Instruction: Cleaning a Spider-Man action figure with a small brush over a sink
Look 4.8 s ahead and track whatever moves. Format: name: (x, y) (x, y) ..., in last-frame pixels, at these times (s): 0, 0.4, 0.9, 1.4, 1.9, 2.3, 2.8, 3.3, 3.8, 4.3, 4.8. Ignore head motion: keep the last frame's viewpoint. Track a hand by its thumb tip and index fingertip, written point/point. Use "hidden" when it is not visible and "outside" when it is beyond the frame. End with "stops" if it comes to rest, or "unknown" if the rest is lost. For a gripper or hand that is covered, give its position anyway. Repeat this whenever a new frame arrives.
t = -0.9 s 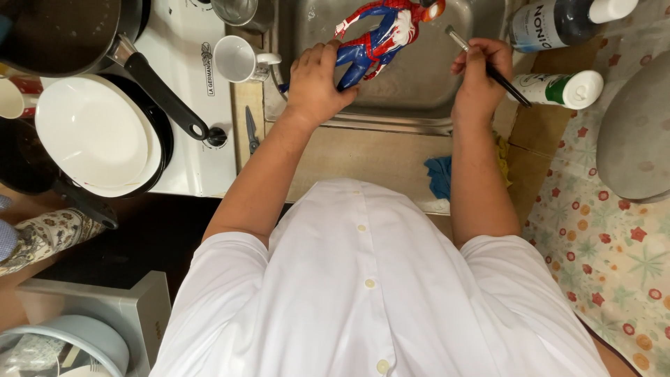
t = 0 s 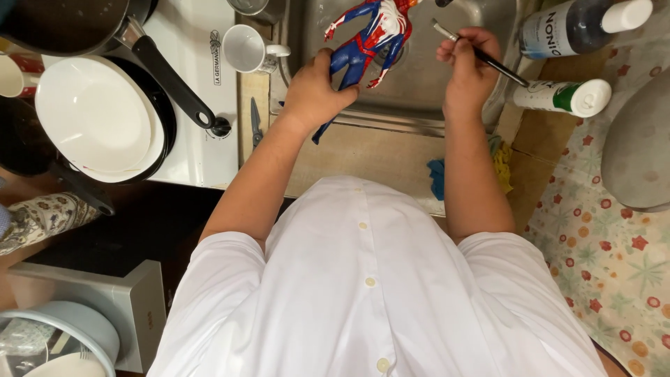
Spider-Man action figure: (366, 45) (389, 45) (396, 41) (399, 35) (402, 31) (401, 30) (403, 31) (401, 33) (395, 41) (388, 46) (390, 50)
small black-handled brush: (481, 54) (448, 58) (441, 68) (453, 53) (462, 46) (471, 31) (458, 34) (467, 29) (469, 37) (459, 43) (474, 40)
left hand: (356, 89)/(336, 61) (380, 87)/(360, 72) (386, 83)/(369, 67) (391, 76)/(372, 61) (392, 75)/(372, 55) (393, 74)/(369, 50) (395, 74)/(370, 47) (395, 74)/(370, 48) (390, 82)/(362, 54) (381, 82)/(370, 71) (383, 87)/(371, 74)
right hand: (464, 41)/(463, 35) (437, 50)/(433, 42) (422, 58)/(419, 49) (436, 42)/(434, 34) (446, 36)/(444, 25) (451, 21)/(449, 23) (437, 32)/(433, 33) (448, 19)/(445, 24) (448, 26)/(446, 28) (438, 36)/(437, 34) (450, 31)/(448, 31)

